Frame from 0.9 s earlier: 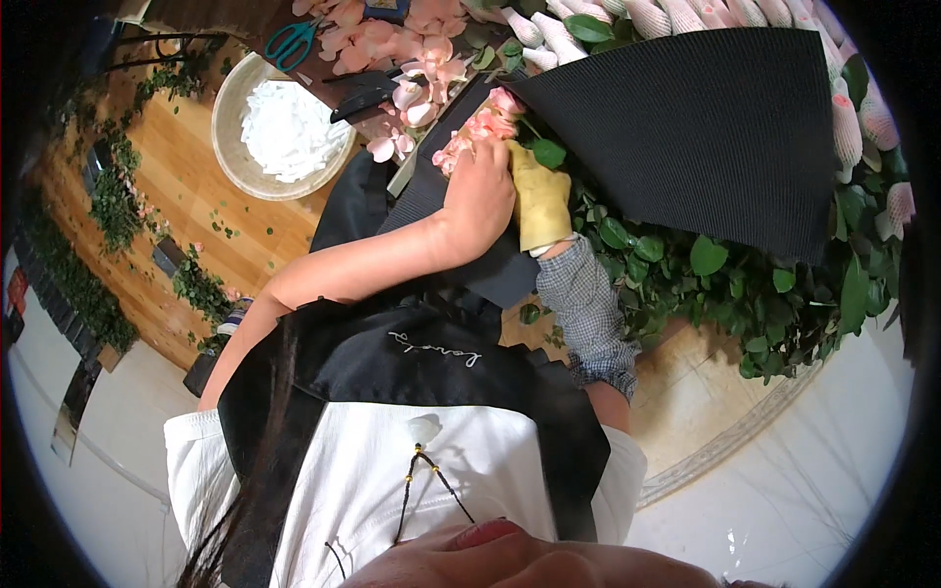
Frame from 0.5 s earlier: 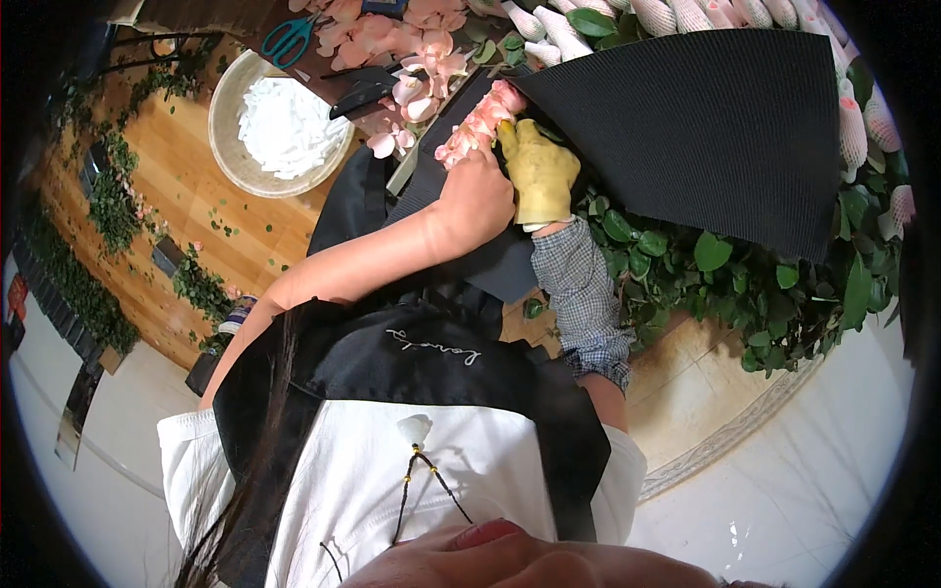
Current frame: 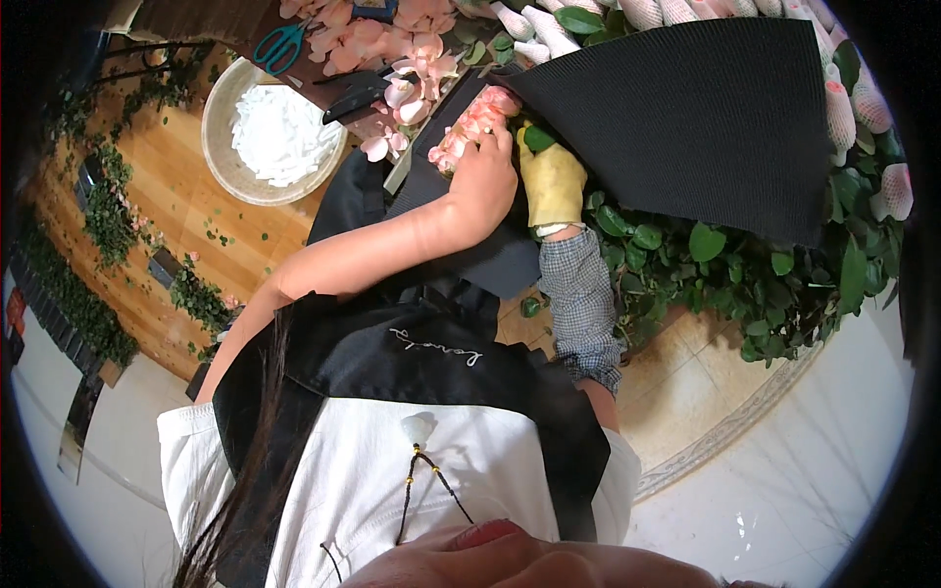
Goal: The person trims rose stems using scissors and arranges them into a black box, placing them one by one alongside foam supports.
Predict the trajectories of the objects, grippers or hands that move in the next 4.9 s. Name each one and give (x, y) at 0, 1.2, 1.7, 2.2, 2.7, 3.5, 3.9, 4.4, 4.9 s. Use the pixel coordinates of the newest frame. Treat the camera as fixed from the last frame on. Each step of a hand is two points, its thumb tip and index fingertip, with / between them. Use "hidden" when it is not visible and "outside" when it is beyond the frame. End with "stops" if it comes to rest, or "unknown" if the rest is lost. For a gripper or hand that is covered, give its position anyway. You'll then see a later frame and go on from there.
black corrugated wrapping sheet: (669, 125) (669, 125) (669, 125) (669, 125) (669, 125) (573, 211) (470, 208) (471, 201) (465, 214)
left hand: (496, 172)/(488, 154) (472, 118)/(475, 101) (442, 155)/(458, 135) (463, 112)/(455, 112) (464, 135)/(490, 110) (460, 130)/(472, 115) (415, 104)/(421, 95) outside (310, 35)/(314, 17)
right hand: (520, 137)/(526, 136) (492, 128)/(508, 108) (487, 131)/(507, 107) (484, 142)/(506, 115) (502, 124)/(509, 102) (719, 293)/(729, 235) (493, 166)/(498, 118) stops

